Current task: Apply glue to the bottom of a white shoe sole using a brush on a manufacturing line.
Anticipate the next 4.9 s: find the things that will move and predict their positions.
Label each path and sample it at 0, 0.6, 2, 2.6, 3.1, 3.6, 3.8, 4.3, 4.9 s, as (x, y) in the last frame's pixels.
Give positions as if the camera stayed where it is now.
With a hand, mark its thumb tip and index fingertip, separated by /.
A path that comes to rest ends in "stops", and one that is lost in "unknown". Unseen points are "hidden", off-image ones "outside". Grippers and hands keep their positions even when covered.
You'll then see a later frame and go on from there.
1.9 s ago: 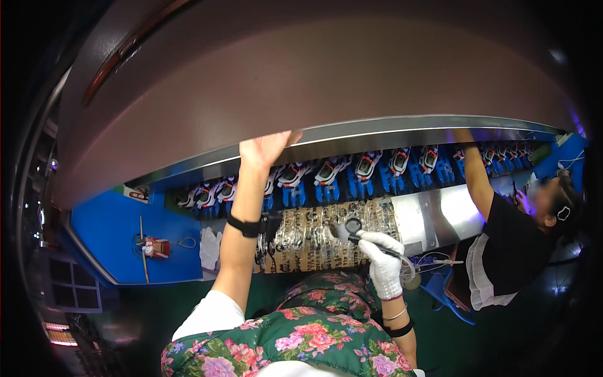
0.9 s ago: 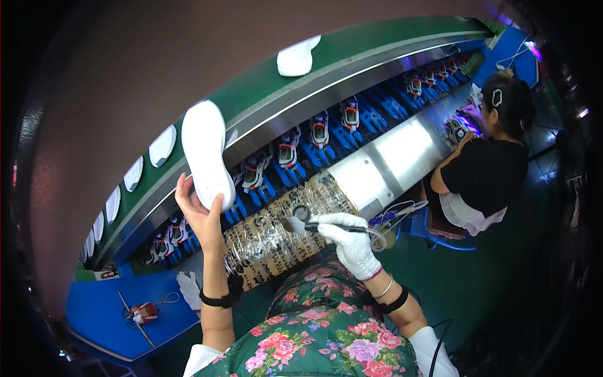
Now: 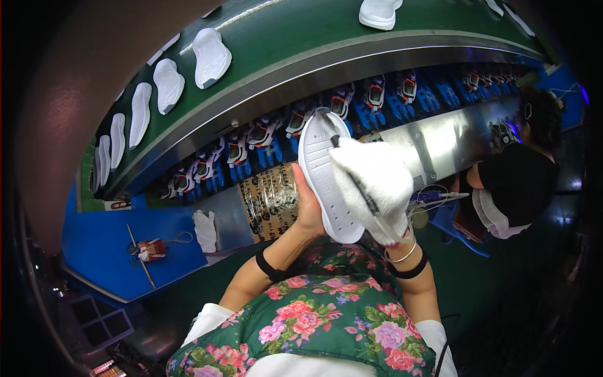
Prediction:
black-handled glue brush: (349, 165) (349, 171) (323, 214) (328, 243) (364, 195) (370, 213) (368, 214) (362, 211) (357, 197)
white shoe sole: (329, 177) (315, 175) (278, 166) (309, 164) (332, 182) (334, 205) (340, 199) (330, 196) (321, 195)
left hand: (285, 165)/(339, 151) (268, 161)/(318, 141) (237, 159)/(294, 150) (272, 133)/(335, 149) (313, 158)/(348, 166) (300, 185)/(332, 186) (304, 186)/(337, 185) (306, 191)/(346, 187) (296, 194)/(332, 185)
right hand: (345, 174)/(341, 156) (339, 189)/(337, 176) (330, 236)/(322, 226) (332, 251)/(322, 245) (363, 202)/(364, 192) (367, 218)/(368, 210) (365, 217)/(366, 210) (357, 219)/(359, 207) (353, 215)/(349, 202)

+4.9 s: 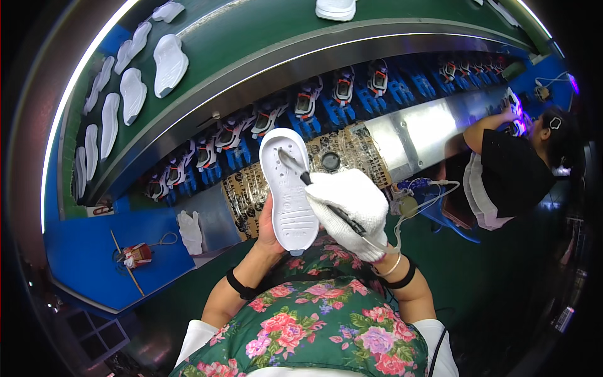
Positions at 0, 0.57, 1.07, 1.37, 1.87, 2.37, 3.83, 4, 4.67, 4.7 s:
black-handled glue brush: (318, 190) (292, 219) (304, 208) (312, 206) (309, 229) (315, 210) (362, 198) (370, 201) (357, 205) (352, 204)
white shoe sole: (289, 190) (265, 172) (260, 158) (275, 143) (306, 138) (303, 136) (322, 198) (301, 194) (278, 196) (278, 196)
left hand: (264, 191)/(300, 180) (246, 176)/(288, 161) (234, 161)/(294, 151) (242, 147)/(298, 138) (262, 137)/(318, 134) (259, 139)/(309, 134) (298, 193)/(330, 188) (284, 193)/(308, 185) (252, 151)/(253, 147) (251, 143)/(252, 138)
right hand: (316, 208)/(309, 196) (297, 227)/(291, 217) (302, 228)/(295, 219) (310, 219)/(307, 211) (317, 243)/(303, 235) (314, 225)/(311, 215) (357, 199)/(356, 187) (364, 205)/(363, 194) (357, 203)/(358, 196) (352, 202)/(354, 194)

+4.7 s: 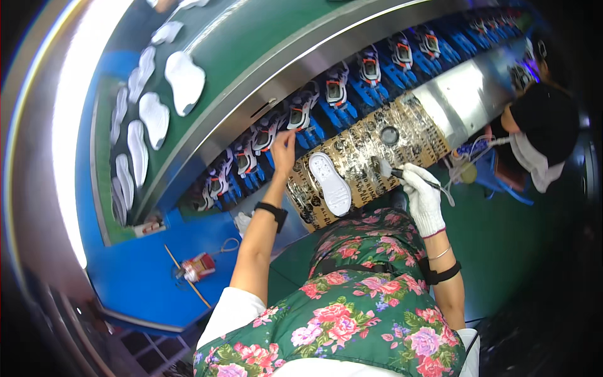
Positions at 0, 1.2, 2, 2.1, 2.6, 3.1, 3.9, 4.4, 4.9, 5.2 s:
black-handled glue brush: (409, 178) (402, 204) (398, 190) (397, 188) (398, 189) (397, 185) (400, 188) (401, 187) (413, 189) (422, 185)
left hand: (294, 137)/(294, 132) (295, 102)/(298, 98) (293, 105)/(295, 101) (293, 104)/(295, 101) (291, 100)/(292, 99) (291, 114)/(293, 110) (291, 109)/(292, 106) (291, 109)/(294, 106) (331, 124)/(338, 118) (316, 36)/(305, 12)
right hand: (409, 175)/(408, 167) (403, 203)/(404, 195) (398, 188)/(399, 181) (398, 186)/(399, 178) (398, 189)/(400, 181) (400, 184)/(402, 176) (404, 188)/(405, 179) (405, 187)/(405, 178) (414, 187)/(417, 178) (422, 182)/(424, 173)

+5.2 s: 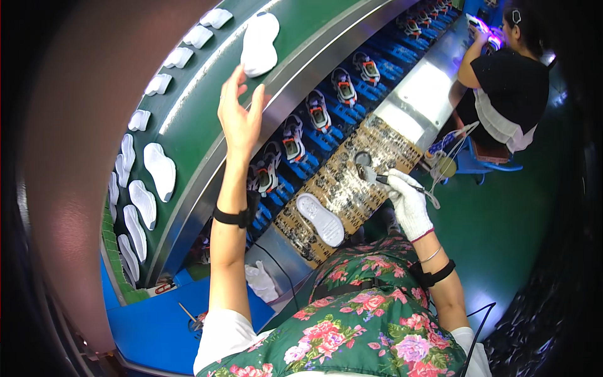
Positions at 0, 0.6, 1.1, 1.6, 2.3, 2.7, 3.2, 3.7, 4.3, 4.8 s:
black-handled glue brush: (394, 183) (396, 179) (386, 177) (334, 201) (322, 215) (321, 205) (321, 239) (323, 221) (326, 238) (336, 263)
white shoe sole: (259, 43) (225, 146) (263, 166) (314, 209) (334, 214) (330, 214) (320, 221) (308, 214) (286, 207) (298, 199)
left hand: (260, 88)/(246, 71) (248, 187)/(241, 191) (267, 187)/(259, 170) (275, 220)/(314, 192) (288, 219)/(328, 189) (283, 221)/(319, 192) (281, 225)/(318, 197) (261, 223)/(300, 190) (252, 215)/(295, 188) (249, 202)/(301, 176)
right hand: (393, 180)/(392, 172) (394, 177)/(393, 169) (386, 173)/(381, 163) (340, 203)/(331, 186) (324, 221)/(314, 216) (328, 223)/(313, 214) (329, 250)/(314, 245) (333, 244)/(319, 236) (336, 254)/(321, 251) (347, 273)/(331, 272)

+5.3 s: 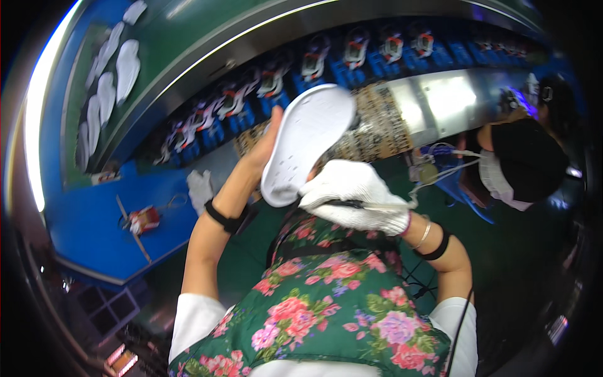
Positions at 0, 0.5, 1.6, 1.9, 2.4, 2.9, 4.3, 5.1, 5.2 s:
black-handled glue brush: (320, 200) (351, 163) (361, 126) (359, 132) (328, 185) (336, 177) (358, 91) (378, 141) (386, 141)
white shoe sole: (303, 141) (309, 154) (321, 132) (317, 117) (294, 104) (300, 100) (317, 124) hidden hidden
left hand: (266, 106)/(324, 129) (287, 148)/(311, 138) (289, 136)/(332, 124) (282, 119)/(334, 106) (260, 112)/(319, 91) (256, 104)/(323, 93) (275, 121)/(324, 114) (189, 30)/(217, 15) outside
right hand: (318, 209)/(313, 202) (340, 169)/(338, 161) (357, 152)/(353, 131) (354, 144)/(354, 130) (334, 193)/(326, 187) (338, 192)/(332, 185) (351, 108)/(347, 100) (376, 142)/(376, 131) (383, 142)/(383, 131)

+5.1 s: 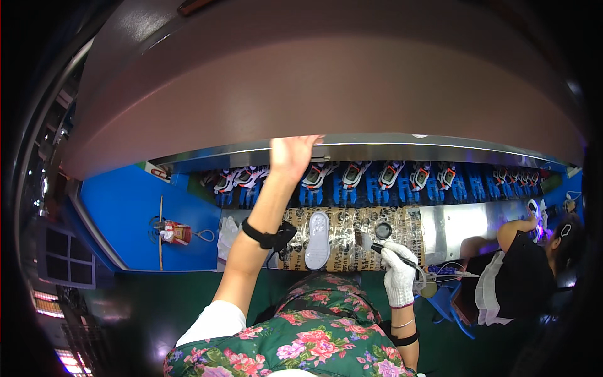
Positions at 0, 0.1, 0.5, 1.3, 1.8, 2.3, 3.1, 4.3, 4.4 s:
black-handled glue brush: (387, 253) (393, 254) (404, 261) (388, 240) (383, 244) (363, 255) (368, 266) (391, 259) (391, 261)
white shoe sole: (406, 117) (405, 118) (401, 123) (359, 239) (359, 245) (350, 241) (344, 220) (356, 248) (357, 248)
left hand: (287, 116)/(309, 111) (348, 113)/(351, 111) (393, 127)/(382, 120) (319, 219)/(365, 220) (321, 224)/(367, 221) (308, 219)/(352, 215) (300, 201)/(356, 221) (347, 237)/(360, 234) (341, 236)/(358, 235)
right hand: (385, 253)/(388, 245) (391, 254)/(394, 246) (402, 261)/(406, 253) (384, 246)/(389, 234) (378, 259)/(382, 242) (363, 269)/(362, 260) (363, 283)/(364, 274) (385, 260)/(386, 253) (385, 263)/(385, 255)

